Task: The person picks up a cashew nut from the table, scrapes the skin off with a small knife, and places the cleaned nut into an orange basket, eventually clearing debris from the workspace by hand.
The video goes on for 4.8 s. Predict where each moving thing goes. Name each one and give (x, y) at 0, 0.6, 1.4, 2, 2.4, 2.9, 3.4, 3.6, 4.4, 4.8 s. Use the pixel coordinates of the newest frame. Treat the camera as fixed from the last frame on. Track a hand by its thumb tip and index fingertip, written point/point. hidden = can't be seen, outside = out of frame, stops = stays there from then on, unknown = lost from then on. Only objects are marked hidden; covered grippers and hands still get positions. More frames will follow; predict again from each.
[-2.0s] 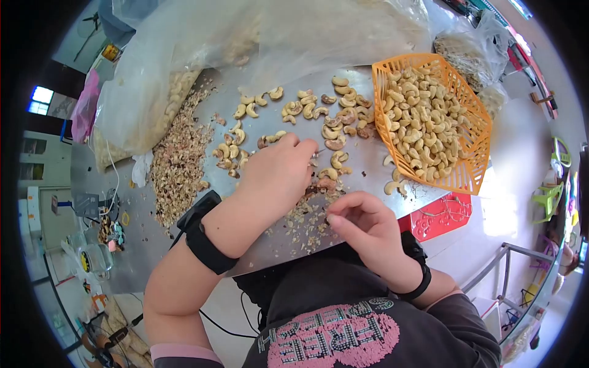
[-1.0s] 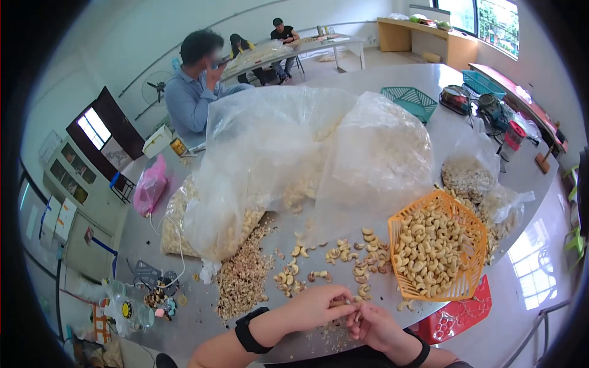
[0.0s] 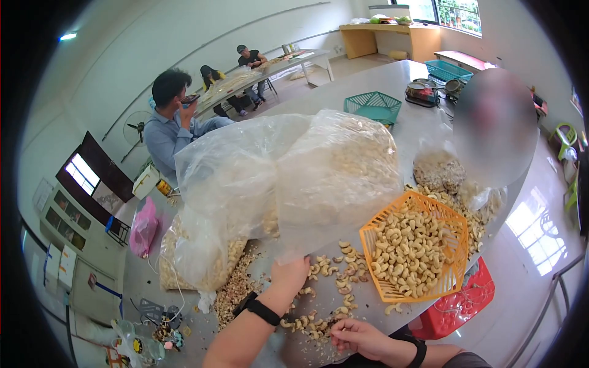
small wooden-handled knife: hidden hidden (296, 277) (296, 288) (298, 291) (297, 293) (311, 314) (312, 318) (290, 323) (319, 337)
left hand: (306, 259)/(300, 250) (308, 265)/(303, 258) (306, 280)/(301, 278) (309, 291)/(305, 290) (311, 294)/(306, 294) (311, 294)/(308, 296) (329, 319)/(323, 320) (326, 322)/(324, 322) (303, 322)/(303, 310) (329, 342)/(330, 328)

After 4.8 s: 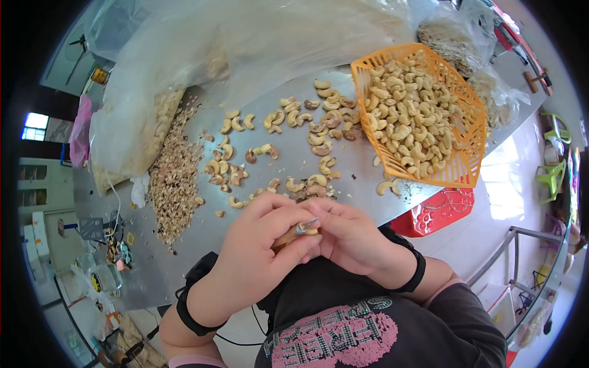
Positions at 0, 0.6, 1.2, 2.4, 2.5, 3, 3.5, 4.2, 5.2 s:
small wooden-handled knife: (293, 234) (279, 233) (274, 192) (230, 155) (232, 154) (243, 153) (255, 152) (304, 246) (314, 251)
pale broken cashew: (313, 231) (417, 203) (503, 144) hidden hidden hidden hidden hidden hidden
cashew with patchy brown skin: (272, 152) (272, 152) (272, 152) (272, 152) (272, 152) (272, 152) (276, 150) (335, 230) (336, 239)
left hand: (310, 242)/(311, 216) (308, 239)/(314, 214) (292, 198)/(292, 183) (239, 161)/(231, 145) (247, 160)/(238, 144) (267, 159)/(258, 139) (274, 162)/(264, 142) (328, 246)/(324, 222) (309, 250)/(325, 228)
right hand: (318, 200)/(295, 211) (428, 180)/(410, 193) (514, 141)/(505, 129) (474, 181)/(463, 175) (465, 186)/(453, 180) (434, 200)/(423, 191) (419, 201)/(409, 192) (339, 236)/(325, 219) (344, 244)/(325, 218)

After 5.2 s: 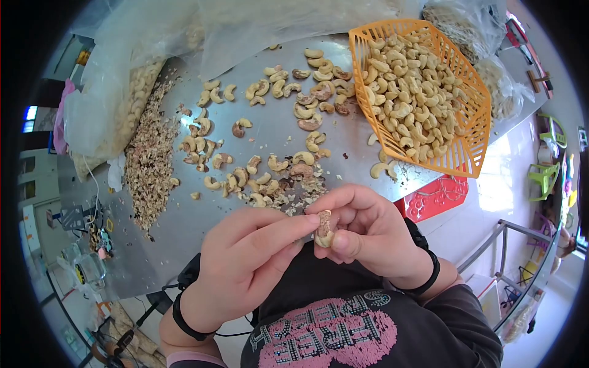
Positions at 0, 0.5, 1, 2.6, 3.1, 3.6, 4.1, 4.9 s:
small wooden-handled knife: (298, 245) (305, 248) (308, 247) (274, 241) (269, 240) (254, 237) (236, 264) (248, 298)
cashew with patchy brown skin: (324, 229) (322, 232) (324, 231) (312, 228) (310, 227) (306, 219) (303, 226) (315, 249)
left hand: (292, 243)/(312, 218) (294, 255)/(316, 222) (293, 254)/(315, 222) (287, 251)/(288, 225) (285, 247)/(283, 224) (267, 244)/(266, 223) (257, 267)/(253, 241) (270, 301)/(263, 278)
right hand: (335, 239)/(311, 205) (330, 240)/(305, 207) (331, 244)/(310, 204) (319, 238)/(297, 205) (319, 238)/(297, 205) (313, 227)/(293, 200) (313, 243)/(291, 218) (336, 274)/(313, 249)

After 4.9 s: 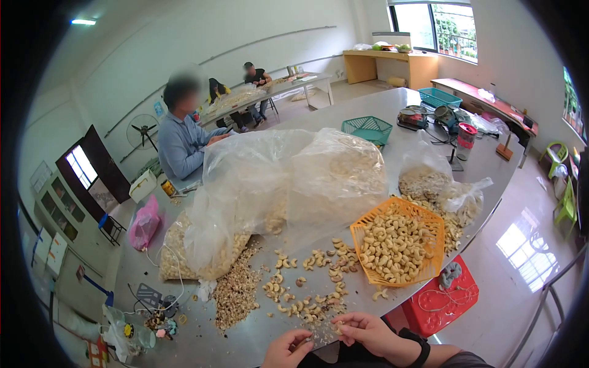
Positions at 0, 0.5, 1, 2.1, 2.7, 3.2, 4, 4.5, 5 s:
small wooden-handled knife: (300, 343) (302, 346) (312, 345) (308, 346) (301, 345) (281, 340) (308, 307) (301, 302) (296, 305)
cashew with patchy brown skin: (337, 328) (340, 329) (346, 328) (346, 330) (340, 330) (336, 317) (342, 300) (336, 293) (335, 292)
left hand: (311, 344)/(309, 334) (315, 346)/(313, 338) (322, 345)/(320, 337) (320, 347)/(318, 339) (311, 348)/(309, 339) (289, 342)/(287, 334) (318, 308)/(316, 301) (310, 304)/(308, 297) (306, 306)/(305, 299)
right hand: (343, 327)/(334, 321) (347, 330)/(337, 324) (353, 328)/(343, 322) (352, 331)/(342, 325) (343, 330)/(335, 324) (342, 315)/(334, 309) (347, 300)/(339, 296) (340, 290)/(333, 288) (340, 290)/(333, 289)

